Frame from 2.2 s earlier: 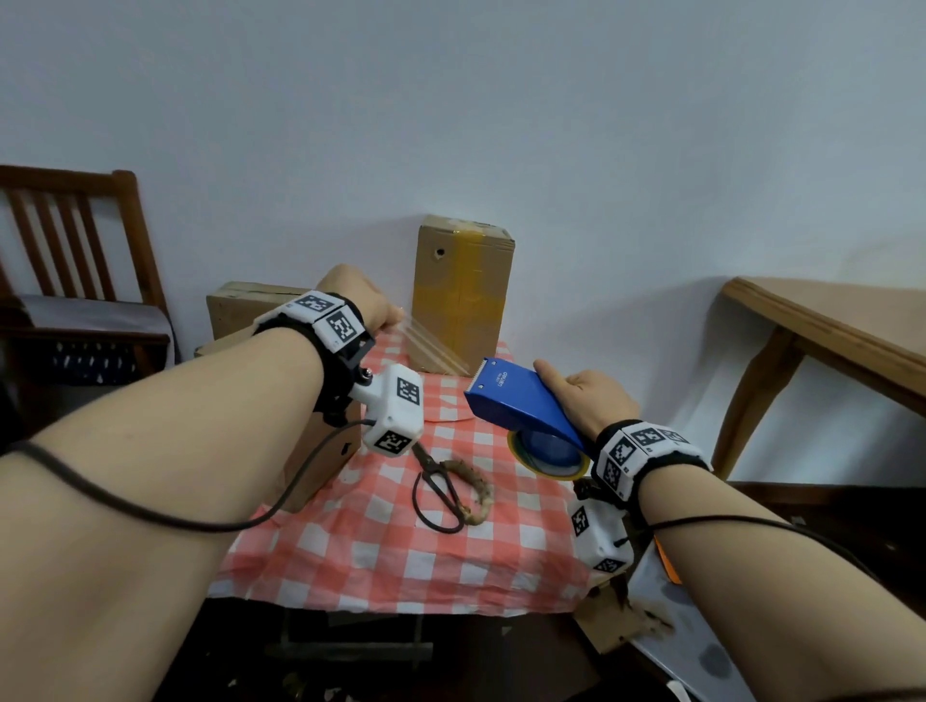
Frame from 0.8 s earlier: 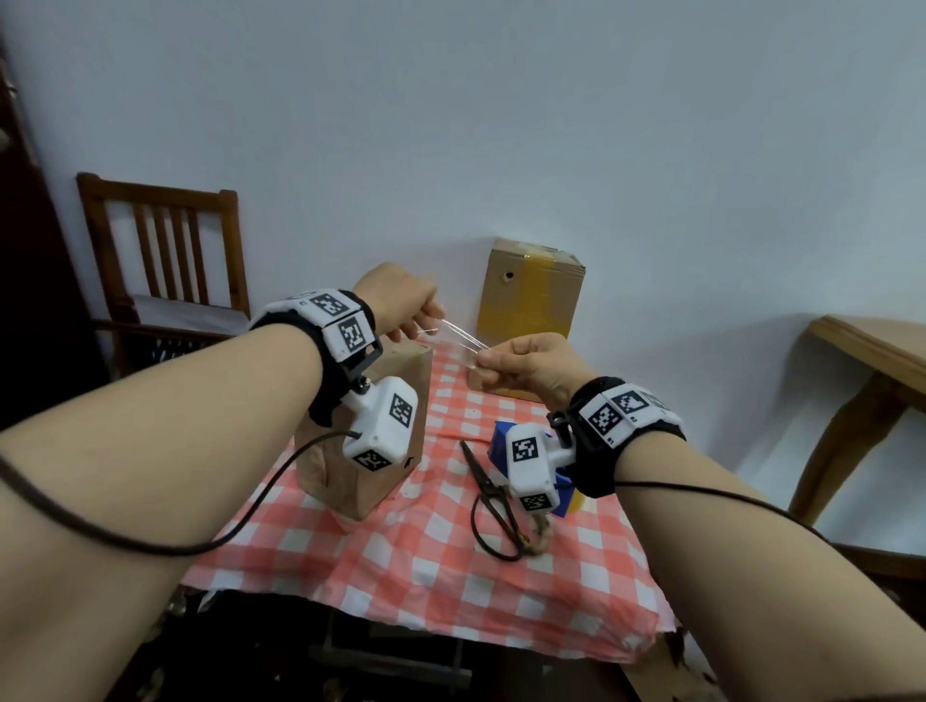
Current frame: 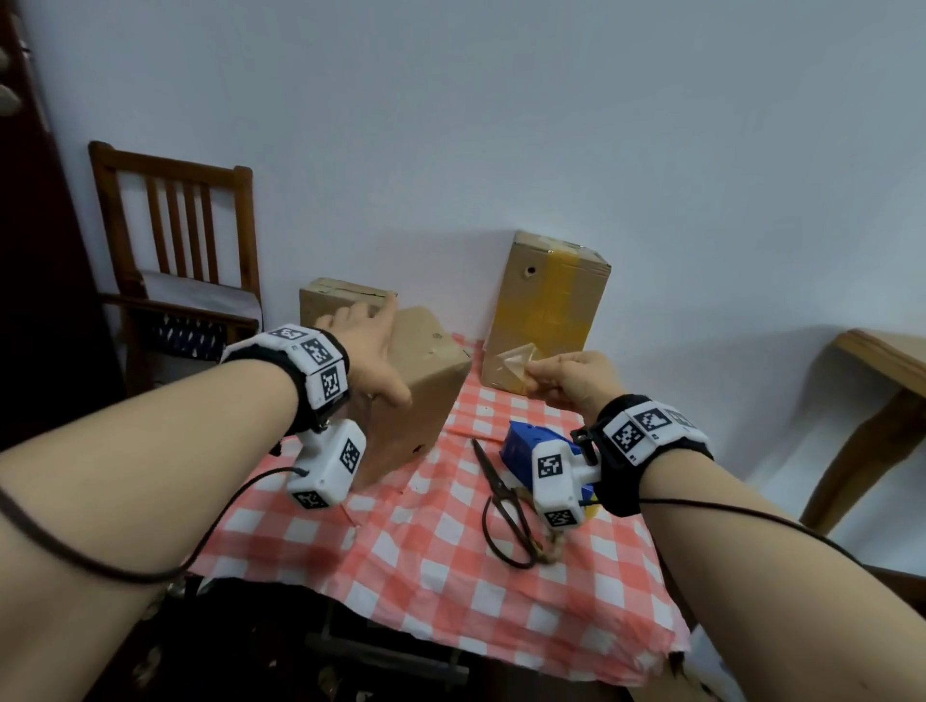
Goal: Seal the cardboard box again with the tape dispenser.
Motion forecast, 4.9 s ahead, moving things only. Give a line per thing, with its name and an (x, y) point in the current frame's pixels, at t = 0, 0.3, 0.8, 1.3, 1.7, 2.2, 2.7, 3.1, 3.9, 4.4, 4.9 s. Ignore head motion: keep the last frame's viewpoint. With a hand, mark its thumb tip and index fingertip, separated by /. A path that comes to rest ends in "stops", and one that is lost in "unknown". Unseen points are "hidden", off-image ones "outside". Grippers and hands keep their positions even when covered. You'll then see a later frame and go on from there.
cardboard box with a white label and clear tape: (409, 394) (426, 397) (427, 402) (416, 394) (408, 390) (384, 390) stops
strip of clear tape: (515, 359) (509, 355) (519, 356) (504, 313) (478, 339) (413, 338) (372, 322) (366, 319) (371, 339) (375, 343) (376, 345)
left hand: (409, 404)/(387, 291) (413, 431)/(410, 308) (400, 385)/(406, 341) (392, 373)/(397, 334) (361, 332)/(366, 315) (373, 297)/(411, 310) (356, 312)/(348, 323) (342, 312)/(337, 317) (336, 341)/(334, 342) (344, 347)/(338, 352) (349, 353)/(341, 366)
right hand: (527, 370)/(525, 379) (521, 369)/(519, 375) (481, 401)/(516, 348) (486, 330)/(507, 296) (478, 323)/(480, 331) (423, 322)/(434, 324) (406, 334)/(404, 337) (400, 320)/(404, 320) (398, 327)/(407, 334) (407, 329)/(411, 330) (404, 326)/(406, 306)

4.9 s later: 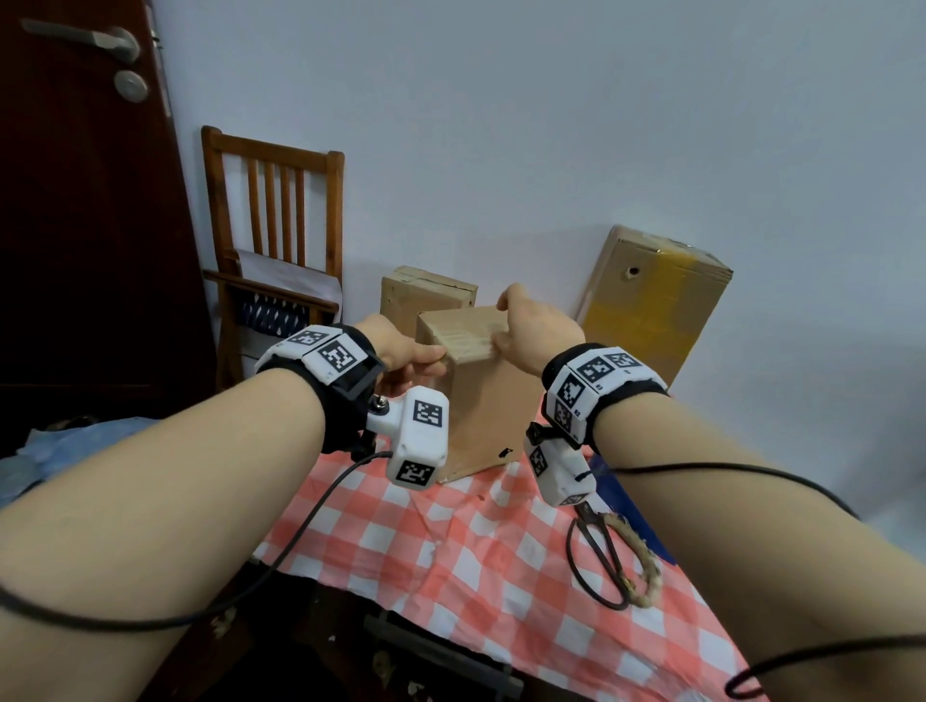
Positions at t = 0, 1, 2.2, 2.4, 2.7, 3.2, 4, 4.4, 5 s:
cardboard box with a white label and clear tape: (475, 394) (482, 401) (479, 398) (475, 397) (463, 400) (456, 399) (471, 399) stops
strip of clear tape: (469, 346) (475, 354) (476, 354) (460, 355) (445, 357) (453, 356) (468, 355) (482, 358) (479, 360)
left hand: (442, 353)/(431, 366) (481, 360)/(467, 364) (468, 347)/(463, 360) (443, 360)/(452, 342) (439, 358)/(449, 341) (401, 344)/(444, 334) (470, 354)/(464, 362) (467, 358)/(465, 362) (471, 366)/(452, 346)
right hand: (500, 327)/(502, 305) (480, 359)/(474, 353) (485, 367)/(472, 347) (465, 352)/(489, 379) (439, 360)/(457, 342) (436, 349)/(451, 342) (466, 362)/(464, 358) (506, 369)/(498, 350) (490, 366)/(498, 358)

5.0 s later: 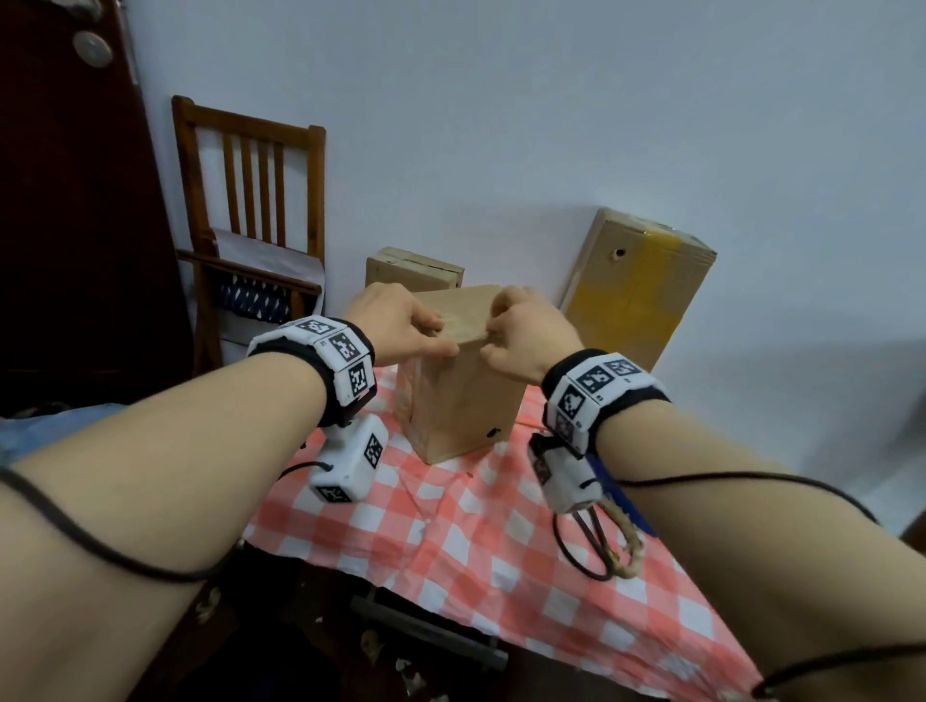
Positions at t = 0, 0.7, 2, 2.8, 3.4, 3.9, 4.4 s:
cardboard box with a white label and clear tape: (460, 376) (463, 379) (453, 384) (465, 378) (469, 378) (500, 382) (504, 360)
strip of clear tape: (469, 339) (472, 338) (444, 343) (463, 341) (482, 348) hidden hidden
left hand: (461, 345)/(441, 325) (463, 356)/(440, 333) (440, 354)/(446, 328) (471, 358)/(433, 352) (476, 341)/(451, 338) (499, 372)/(459, 334) (466, 301)/(466, 319)
right hand: (480, 344)/(487, 337) (510, 342)/(492, 336) (457, 363)/(461, 357) (482, 350)/(474, 341) (495, 335)/(515, 350) (515, 387)/(554, 349) (552, 333)/(569, 326)

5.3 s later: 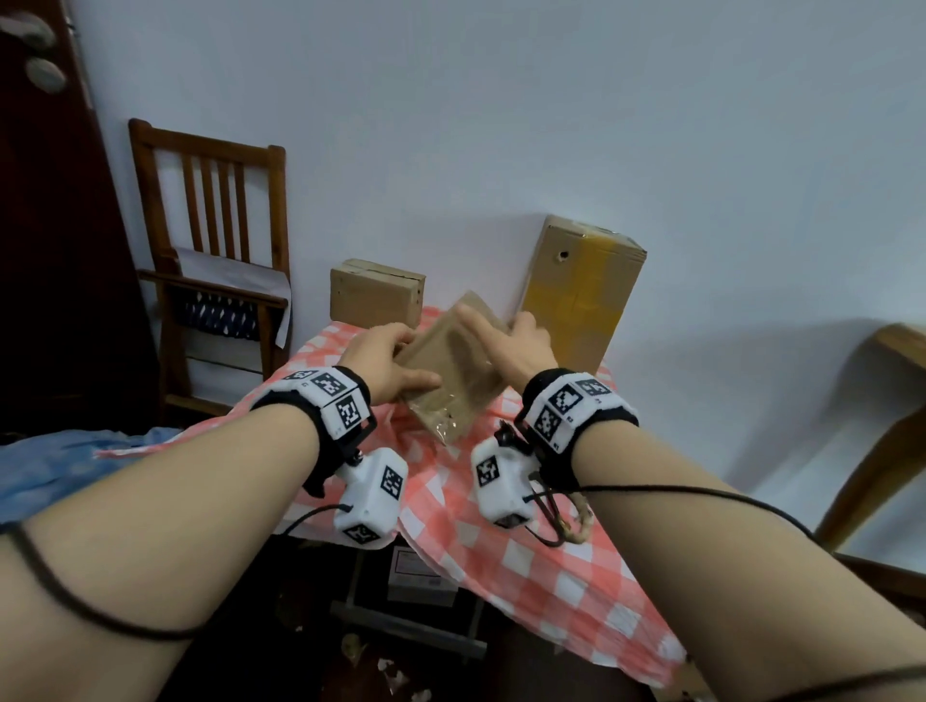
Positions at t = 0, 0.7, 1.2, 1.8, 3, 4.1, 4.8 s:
cardboard box with a white label and clear tape: (454, 371) (521, 365) (463, 373) (425, 389) (442, 344) (414, 381) (404, 406)
red and white checkered tablecloth: (434, 478) (432, 458) (433, 481) (442, 490) stops
left hand: (445, 383)/(425, 351) (481, 495)/(417, 487) (381, 363)/(380, 397) (449, 373)/(418, 362) (413, 376)/(396, 306) (383, 383)/(376, 386) (352, 340)/(342, 381)
right hand: (461, 307)/(501, 322) (559, 324)/(570, 358) (459, 387)/(495, 336) (465, 387)/(488, 367) (484, 377)/(493, 315) (483, 415)/(466, 384) (469, 417)/(458, 386)

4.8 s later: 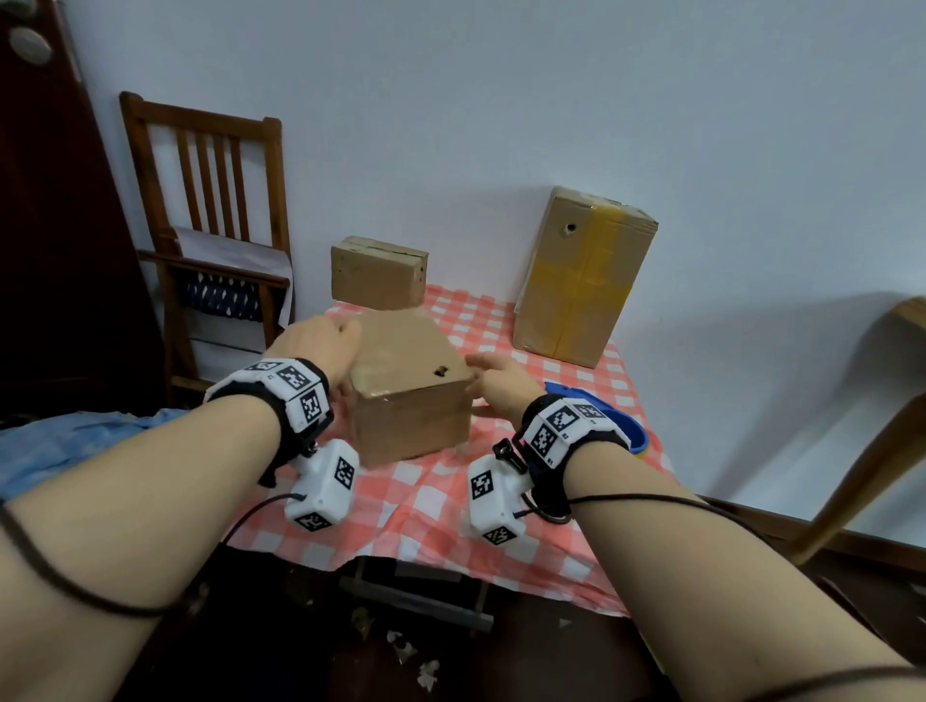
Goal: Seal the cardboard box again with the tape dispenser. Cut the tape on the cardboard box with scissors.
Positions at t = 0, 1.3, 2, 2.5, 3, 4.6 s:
scissors with a wrapped handle: (570, 516) (570, 516) (567, 443) (502, 352) (492, 340) (575, 377)
cardboard box with a white label and clear tape: (407, 384) (411, 373) (400, 375) (384, 399) (372, 407) (374, 375)
left hand: (352, 316)/(342, 359) (388, 445)/(429, 330) (433, 424)/(413, 339) (369, 418)/(379, 316) (398, 425)/(390, 332) (365, 454)/(435, 320)
right hand: (473, 395)/(461, 363) (481, 425)/(487, 393) (533, 434)/(559, 454) (507, 388)/(506, 374) (521, 376)/(504, 368) (553, 364)/(544, 352)

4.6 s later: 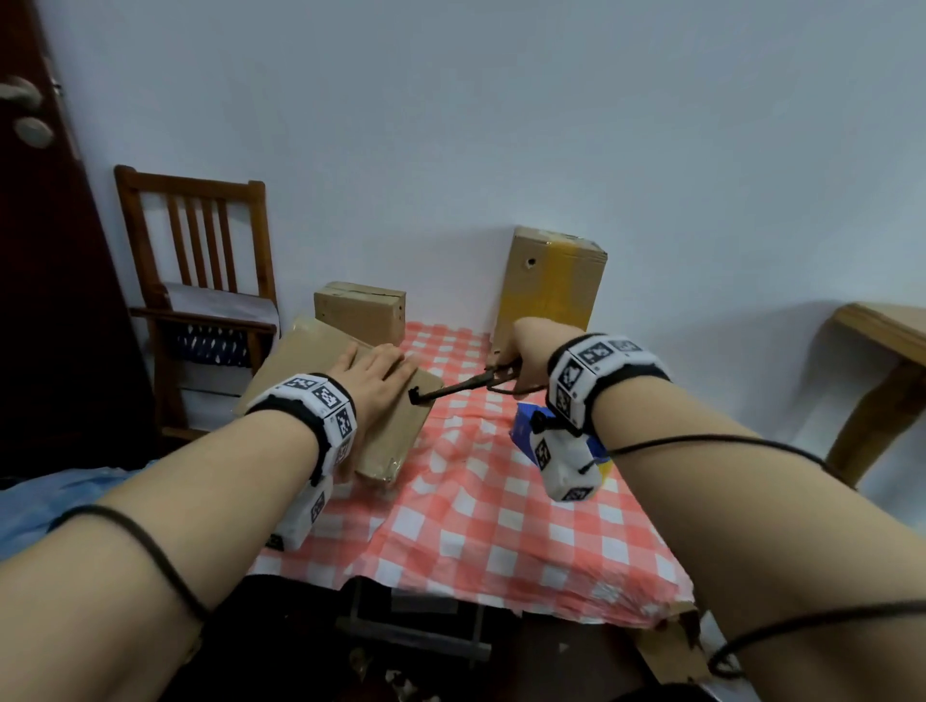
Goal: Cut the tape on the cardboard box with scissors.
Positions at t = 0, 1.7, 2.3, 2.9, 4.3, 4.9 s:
scissors with a wrapped handle: (485, 379) (418, 348) (449, 366) (451, 408) (475, 377) (485, 445)
left hand: (349, 478)/(408, 352) (354, 475)/(379, 348) (346, 476)/(383, 352) (363, 455)/(375, 342) (361, 463)/(377, 364) (358, 466)/(386, 378)
right hand: (513, 383)/(507, 374) (422, 306)/(420, 315) (473, 371)/(484, 360) (460, 430)/(469, 429) (486, 393)/(493, 378) (494, 463)/(497, 460)

